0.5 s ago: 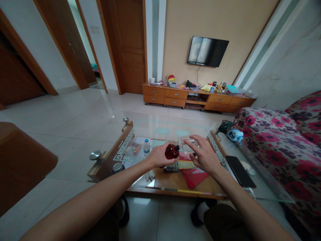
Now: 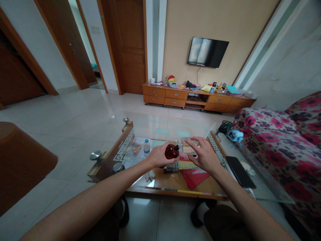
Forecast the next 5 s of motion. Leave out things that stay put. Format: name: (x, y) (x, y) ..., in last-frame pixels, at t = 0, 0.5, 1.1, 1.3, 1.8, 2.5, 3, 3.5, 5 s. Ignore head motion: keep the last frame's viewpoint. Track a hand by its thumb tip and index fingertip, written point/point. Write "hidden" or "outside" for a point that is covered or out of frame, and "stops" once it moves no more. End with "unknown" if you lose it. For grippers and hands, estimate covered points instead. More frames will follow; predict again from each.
right hand: (191, 153)/(186, 140) (193, 153)/(184, 141) (194, 153)/(185, 142) (192, 152)/(186, 141) (192, 153)/(184, 141) (192, 153)/(183, 142) (193, 152)/(184, 142) (190, 153)/(183, 141) (189, 151)/(176, 142)

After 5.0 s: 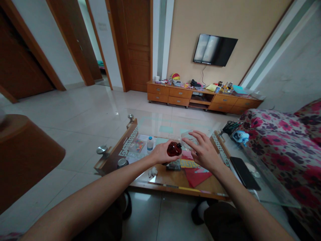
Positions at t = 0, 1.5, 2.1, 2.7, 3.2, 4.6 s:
dark amber bottle: (174, 150) (169, 151) (167, 151) (167, 151) (166, 152) (163, 152)
clear plastic cup: (189, 141) (181, 139) (178, 139) (176, 138) (174, 138) (169, 139)
left hand: (180, 158)/(177, 143) (174, 160)/(172, 145) (173, 160)/(171, 145) (171, 160)/(170, 144) (170, 161)/(170, 145) (169, 161)/(167, 147)
right hand: (195, 149)/(183, 140) (187, 147)/(174, 140) (184, 148)/(171, 141) (183, 148)/(169, 141) (182, 148)/(167, 141) (178, 148)/(162, 143)

